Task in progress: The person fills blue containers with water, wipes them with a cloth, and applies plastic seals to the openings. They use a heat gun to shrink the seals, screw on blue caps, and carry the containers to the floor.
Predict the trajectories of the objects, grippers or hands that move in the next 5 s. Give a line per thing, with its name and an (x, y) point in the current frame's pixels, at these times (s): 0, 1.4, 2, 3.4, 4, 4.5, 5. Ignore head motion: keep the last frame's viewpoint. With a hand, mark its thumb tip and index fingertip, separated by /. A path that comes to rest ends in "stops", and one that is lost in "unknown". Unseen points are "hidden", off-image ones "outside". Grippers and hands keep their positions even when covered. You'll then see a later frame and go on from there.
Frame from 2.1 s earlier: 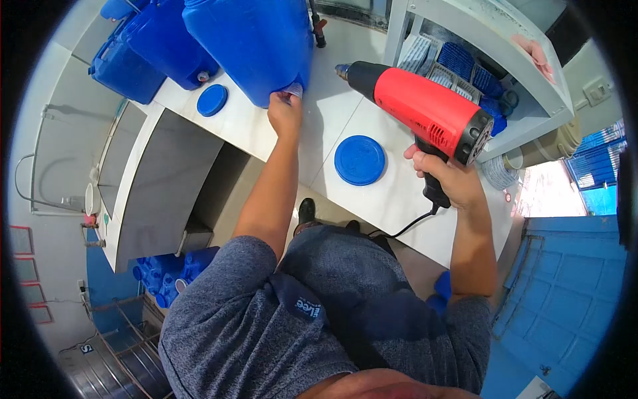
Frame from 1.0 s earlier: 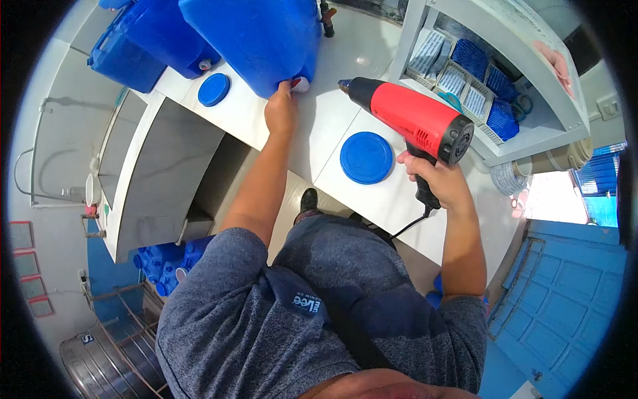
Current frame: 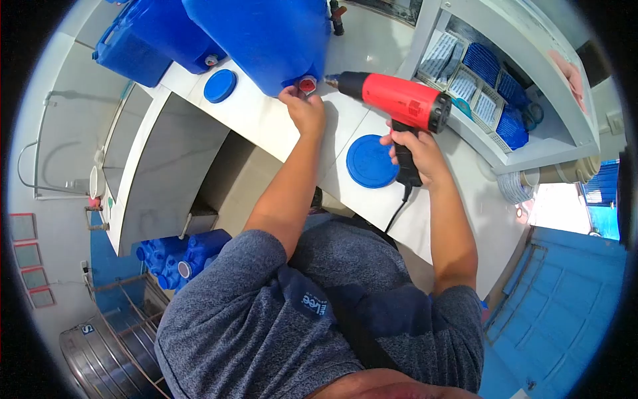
red and black heat gun: (399, 100) outside outside stops
pink cloth: (569, 76) hidden hidden (592, 92) (152, 79) (126, 70) (136, 59)
left hand: (311, 96)/(292, 87) (270, 108)/(269, 102) (170, 133)/(167, 123) (150, 81)/(139, 66) (147, 90)/(150, 71) (112, 58)/(123, 60) (113, 51)/(122, 51)
right hand: (395, 133)/(389, 125) outside (236, 5)/(234, 1) (587, 92)/(600, 108) (124, 78)/(148, 62) (116, 64)/(125, 56) (134, 33)/(137, 45)

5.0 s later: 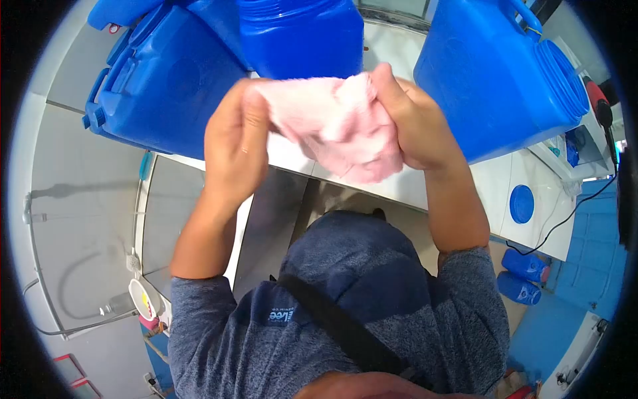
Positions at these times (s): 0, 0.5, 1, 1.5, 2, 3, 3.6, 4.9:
pink cloth: (337, 125) (385, 166) (404, 134) (354, 4) outside (290, 154) (267, 54) (233, 37)
left hand: (264, 90)/(283, 97) (336, 145)/(331, 124) (333, 127)/(307, 61) (214, 111)/(188, 84) (180, 182)/(162, 166) (293, 167)/(289, 134) (298, 64)/(294, 41) (279, 15)/outside
right hand: (389, 62)/(353, 92) (389, 119)/(383, 140) (441, 97)/(399, 73) outside outside (291, 155)/(275, 144) (358, 18)/(353, 4) (372, 38)/(362, 5)

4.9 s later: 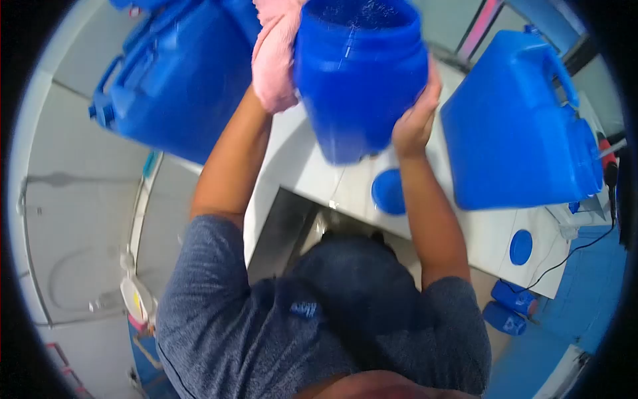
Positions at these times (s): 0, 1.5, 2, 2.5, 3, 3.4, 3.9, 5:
pink cloth: (276, 52) (443, 97) (436, 39) (396, 12) (390, 143) (416, 117) (431, 149) (509, 307)
left hand: (333, 40)/(330, 16) (447, 161)/(451, 147) (256, 64)/(287, 41) (266, 80)/(288, 50) (281, 71)/(294, 43) (300, 163)/(296, 142) (358, 209)/(363, 159) (510, 322)/(511, 309)
right hand: (440, 100)/(427, 52) (432, 151)/(422, 110) (429, 72)/(414, 43) (398, 11)/outside (407, 123)/(393, 104) (431, 57)/(417, 41) (465, 153)/(452, 124) (507, 311)/(529, 293)

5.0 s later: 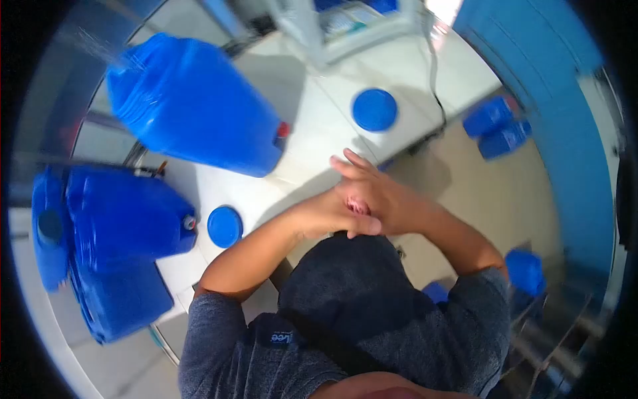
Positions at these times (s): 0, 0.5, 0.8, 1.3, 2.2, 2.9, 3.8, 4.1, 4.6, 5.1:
pink cloth: (358, 206) (515, 220) (530, 232) (500, 234) outside outside stops
round blue screw lid: (225, 226) (225, 226) (225, 226) (225, 226) (225, 226) (225, 226) (163, 255) (70, 254) (75, 241) (74, 234)
left hand: (375, 220)/(379, 196) (468, 236)/(463, 212) (414, 222)/(412, 208) (298, 226)/(303, 211) (287, 229)/(277, 224) (301, 240)/(284, 234) (172, 278)/(136, 242) (73, 262)/(53, 234) (77, 223)/(66, 214) (73, 223)/(72, 211)
right hand: (350, 218)/(343, 174) (514, 216)/(515, 213) (532, 231)/(531, 233) (501, 229)/(504, 235) outside (262, 3)/outside (265, 66)/(265, 51) (298, 69)/(301, 54) (329, 29)/(331, 18) (314, 21)/(312, 10)

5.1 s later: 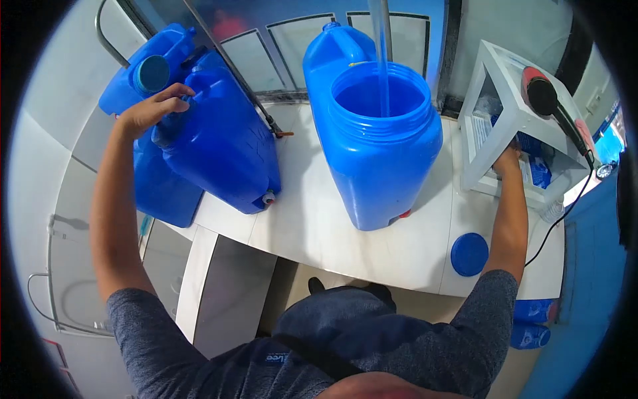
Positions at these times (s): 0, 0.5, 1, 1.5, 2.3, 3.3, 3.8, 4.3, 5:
red and black heat gun: (541, 96) (541, 96) (541, 96) (541, 96) (541, 96) (541, 96) (544, 95) (545, 95) (584, 135)
large printed plastic seal band: hidden hidden (531, 191) (296, 229) (160, 231) (150, 146) (178, 130) stops
left hand: (184, 112)/(190, 97) (199, 81)/(196, 76) (217, 142)/(219, 100) (301, 215)/(316, 206) (146, 242)/(151, 195) (137, 148)/(132, 105) (172, 141)/(189, 84) (182, 131)/(187, 93) (178, 127)/(184, 84)
right hand: (490, 147)/(495, 135) (497, 140)/(503, 132) (532, 208)/(533, 204) (314, 267)/(322, 241) (173, 221)/(181, 216) (159, 138)/(165, 125) (232, 86)/(247, 42) (566, 118)/(562, 103) (590, 114)/(581, 98)

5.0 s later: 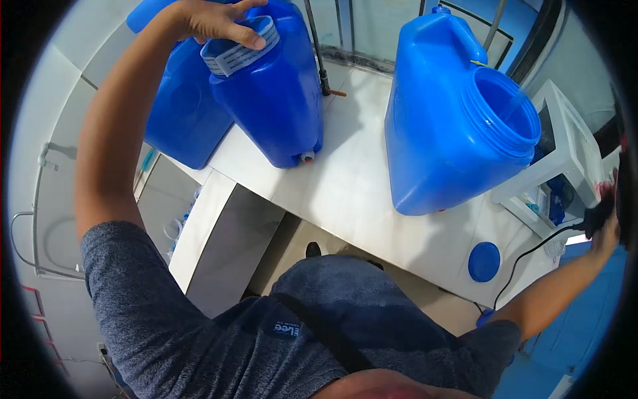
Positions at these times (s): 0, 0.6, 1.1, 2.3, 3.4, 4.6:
red and black heat gun: (610, 204) (507, 206) (405, 169) (422, 127) (407, 108) (405, 91)
left hand: (249, 47)/(262, 3) (232, 62)/(271, 11) (234, 66)/(268, 11) (237, 67)/(263, 12) (245, 55)/(258, 8) (230, 44)/(260, 0)
right hand: (618, 191)/(615, 174) (459, 285)/(477, 218) (372, 215)/(393, 178) (374, 157)/(378, 123) (396, 178)/(402, 144) (383, 157)/(387, 117)

